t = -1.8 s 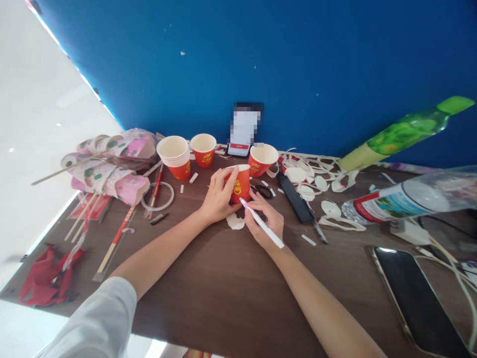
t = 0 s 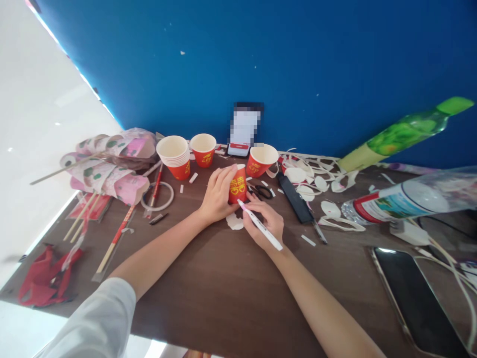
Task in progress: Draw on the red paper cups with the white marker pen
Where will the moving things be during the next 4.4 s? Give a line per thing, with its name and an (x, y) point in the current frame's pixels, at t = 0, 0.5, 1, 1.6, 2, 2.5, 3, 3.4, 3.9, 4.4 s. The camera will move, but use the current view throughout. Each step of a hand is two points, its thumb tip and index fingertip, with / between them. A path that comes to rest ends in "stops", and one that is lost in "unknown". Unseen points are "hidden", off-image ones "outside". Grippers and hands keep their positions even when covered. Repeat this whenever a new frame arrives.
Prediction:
white marker pen: (260, 225) (260, 223) (263, 221) (265, 221) (268, 222) (270, 226) (262, 225) (262, 223) (263, 222) (267, 228)
right hand: (245, 211)/(242, 209) (245, 209)/(242, 206) (247, 207)/(247, 203) (250, 206)/(248, 204) (252, 204)/(251, 203) (257, 208)/(256, 207) (247, 212)/(245, 211) (246, 210)/(245, 209) (249, 207)/(249, 206) (251, 211)/(251, 211)

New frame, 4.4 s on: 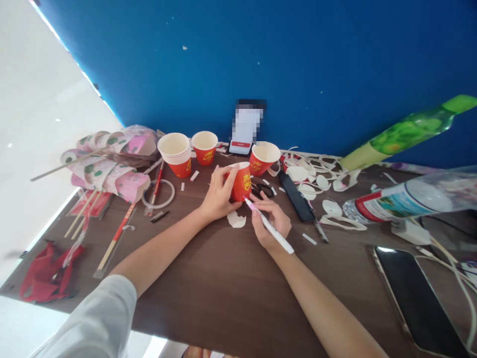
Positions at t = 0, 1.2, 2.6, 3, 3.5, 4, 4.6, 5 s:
right hand: (253, 209)/(253, 209) (250, 206)/(249, 201) (254, 207)/(253, 205) (250, 207)/(248, 205) (250, 205)/(249, 202) (254, 203)/(254, 198) (249, 209)/(249, 204) (249, 206)/(247, 203)

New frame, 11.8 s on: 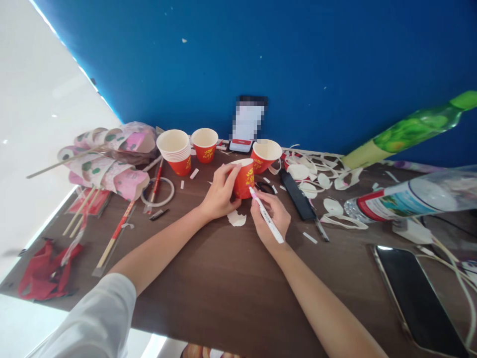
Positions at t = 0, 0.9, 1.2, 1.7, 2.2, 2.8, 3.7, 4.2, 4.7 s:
right hand: (253, 201)/(254, 193) (250, 207)/(247, 202) (249, 206)/(247, 201) (252, 202)/(250, 196) (255, 201)/(255, 195) (253, 205)/(251, 201) (251, 202)/(250, 196) (254, 202)/(253, 197) (257, 201)/(256, 196)

